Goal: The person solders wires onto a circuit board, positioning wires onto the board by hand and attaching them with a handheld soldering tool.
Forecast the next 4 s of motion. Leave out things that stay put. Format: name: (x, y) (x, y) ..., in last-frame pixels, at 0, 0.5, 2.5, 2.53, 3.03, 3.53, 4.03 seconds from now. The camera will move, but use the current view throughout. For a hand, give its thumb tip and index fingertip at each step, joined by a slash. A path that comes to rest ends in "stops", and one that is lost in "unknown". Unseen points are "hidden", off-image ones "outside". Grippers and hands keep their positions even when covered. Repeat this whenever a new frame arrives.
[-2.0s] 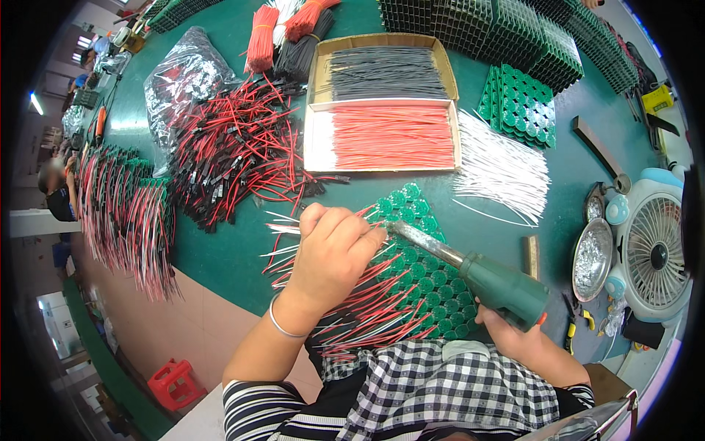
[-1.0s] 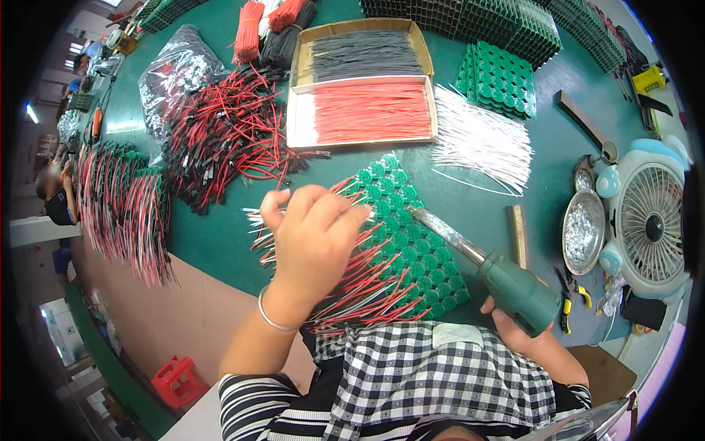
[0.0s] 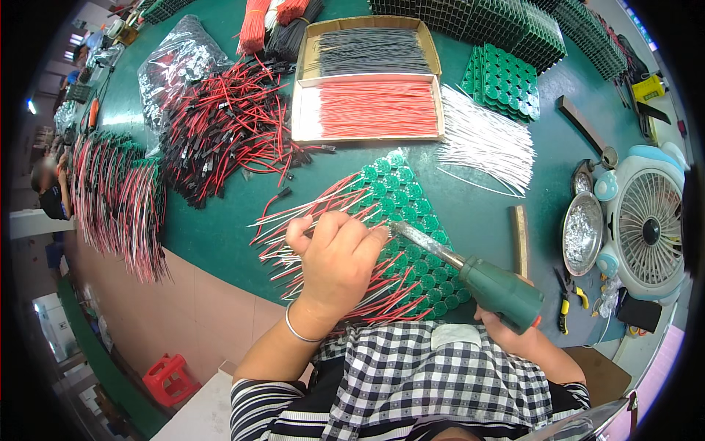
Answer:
green soldering gun: (484, 282) (506, 281) (502, 290) (501, 289) (503, 297) (492, 299) (502, 302)
bunch of white wires: (300, 251) (298, 254) (306, 271) (307, 271) (313, 283) stops
left hand: (375, 237)/(381, 234) (373, 234)/(379, 231) (381, 251)/(388, 249) (381, 251)/(387, 249) (387, 264)/(396, 263) stops
right hand: (478, 316)/(475, 298) (493, 310)/(490, 296) (483, 324)/(483, 306) (483, 324)/(483, 307) (493, 329)/(492, 314) (484, 335)/(487, 310) (491, 333)/(488, 314)

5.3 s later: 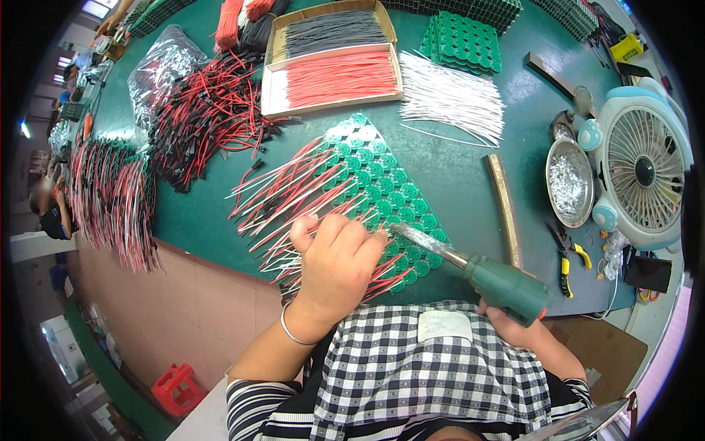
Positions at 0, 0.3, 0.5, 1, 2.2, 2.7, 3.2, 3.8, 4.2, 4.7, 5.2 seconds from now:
green soldering gun: (488, 278) (485, 277) (507, 278) (504, 289) (508, 302) (500, 309) (499, 309) (496, 310) (509, 314) (509, 316) (505, 320)
bunch of white wires: (301, 259) (300, 259) (299, 258) (299, 261) (306, 269) (305, 269) (314, 281) (314, 280) (314, 280) (311, 281) (322, 290)
left hand: (377, 242)/(379, 237) (376, 244)/(380, 235) (377, 241)/(380, 237) (375, 242)/(379, 239) (380, 253)/(388, 250) (380, 252)/(389, 250) (388, 265)/(396, 262) (387, 266)/(396, 262) (388, 265)/(397, 262) (389, 265)/(396, 261) (391, 280)/(405, 275)
right hand: (479, 314)/(479, 292) (479, 314)/(479, 291) (492, 312)/(488, 282) (490, 326)/(490, 286) (487, 325)/(485, 314) (488, 328)/(486, 319) (487, 330)/(484, 319) (486, 327)/(483, 320) (494, 330)/(490, 324) (495, 332)/(492, 325) (492, 337)/(489, 330)

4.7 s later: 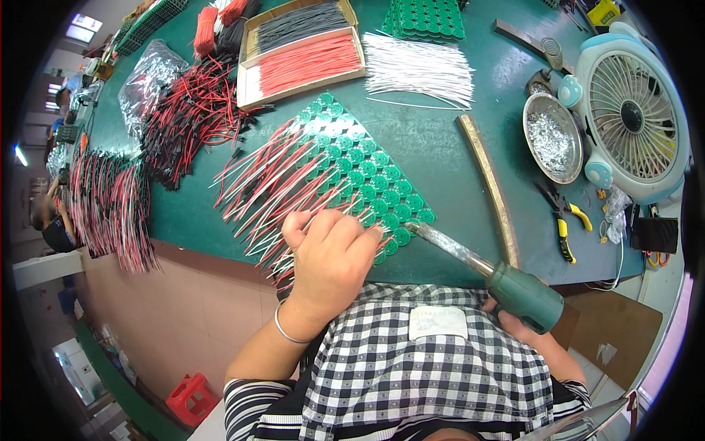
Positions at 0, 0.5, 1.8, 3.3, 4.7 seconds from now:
green soldering gun: (507, 286) (504, 292) (540, 255) (586, 104) (596, 122)
left hand: (371, 239)/(377, 233) (375, 255)/(387, 247) (375, 251)/(384, 247) (325, 27)/(327, 25) (337, 28)/(335, 24)
right hand: (494, 305)/(490, 297) (491, 312)/(487, 303) (528, 299)/(526, 247) (580, 157)/(577, 113) (587, 163)/(586, 124)

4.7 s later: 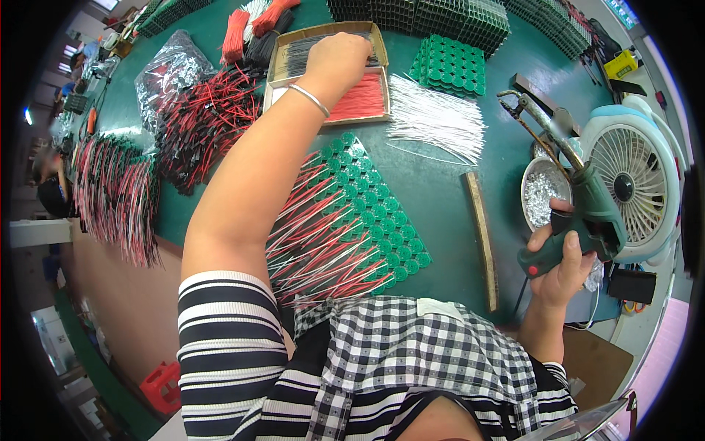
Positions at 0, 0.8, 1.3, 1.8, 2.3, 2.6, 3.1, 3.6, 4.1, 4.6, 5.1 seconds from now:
green soldering gun: (588, 196) (578, 185) (390, 137) (479, 124) (461, 165) (451, 197) (439, 212) (446, 210) (461, 198) (445, 228) (441, 228)
bunch of black wires: (336, 54) (256, 104) (400, 229) (310, 208) (242, 193) (244, 192) (240, 189) (239, 187) (239, 185) (253, 199) (254, 199)
left hand: (365, 60)/(363, 55) (262, 103)/(270, 92) (412, 263)/(416, 247) (300, 194)/(310, 182) (303, 173)/(310, 167) (313, 177)/(317, 171) (311, 179)/(318, 172) (311, 178)/(317, 169) (311, 176)/(316, 171) (320, 189)/(325, 183) (321, 187)/(324, 186)
right hand: (571, 233)/(580, 195) (564, 224)/(572, 183) (401, 193)/(408, 163) (488, 178)/(493, 136) (464, 202)/(458, 169) (440, 243)/(439, 200) (432, 248)/(425, 227) (435, 247)/(429, 228) (455, 243)/(452, 199) (438, 265)/(433, 245) (435, 265)/(430, 243)

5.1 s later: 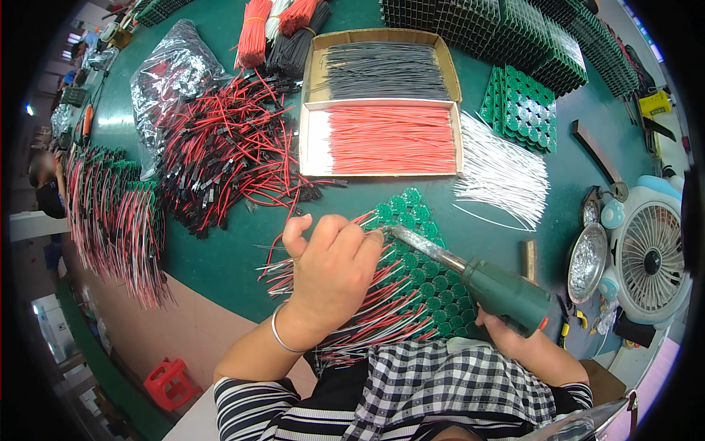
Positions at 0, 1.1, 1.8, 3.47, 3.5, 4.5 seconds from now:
green soldering gun: (488, 284) (498, 297) (502, 294) hidden hidden (589, 326)
bunch of black wires: (290, 254) (294, 268) (293, 268) (303, 286) (303, 286) (310, 292)
left hand: (370, 242)/(374, 241) (376, 257)/(383, 253) (375, 257)/(382, 254) (383, 270)/(389, 268) (383, 269)/(389, 268) (381, 279)/(393, 270)
right hand: (478, 321)/(475, 300) (488, 333)/(486, 307) (486, 329)/(484, 312) unknown

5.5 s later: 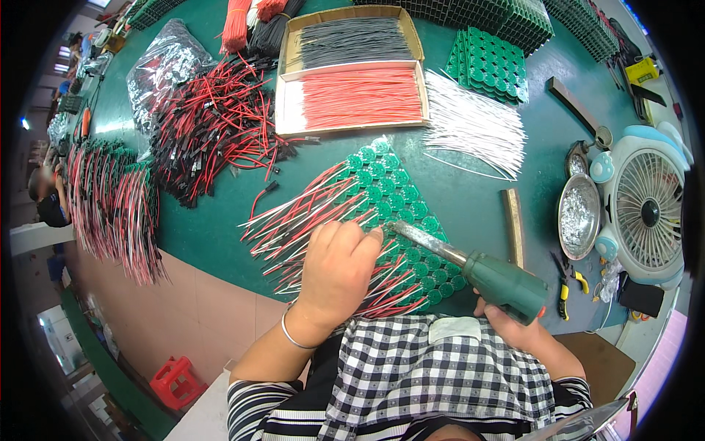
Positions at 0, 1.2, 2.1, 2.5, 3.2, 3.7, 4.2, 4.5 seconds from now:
green soldering gun: (486, 276) (483, 276) (504, 277) (497, 289) (486, 287) (503, 290) (501, 297) (493, 297)
bunch of black wires: (304, 248) (301, 250) (301, 251) (309, 262) (312, 261) (310, 260) (318, 274) (318, 274)
left hand: (369, 245)/(377, 235) (368, 243)/(376, 231) (370, 244)/(378, 235) (375, 257)/(387, 248) (379, 255)/(387, 245) (376, 255)/(386, 244) (387, 269)/(395, 263) (388, 268)/(395, 263)
right hand: (485, 309)/(479, 287) (476, 314)/(476, 293) (493, 313)/(488, 278) (489, 321)/(485, 305) (481, 322)/(480, 301) (491, 319)/(486, 310) (491, 328)/(489, 313) (486, 329)/(484, 309)

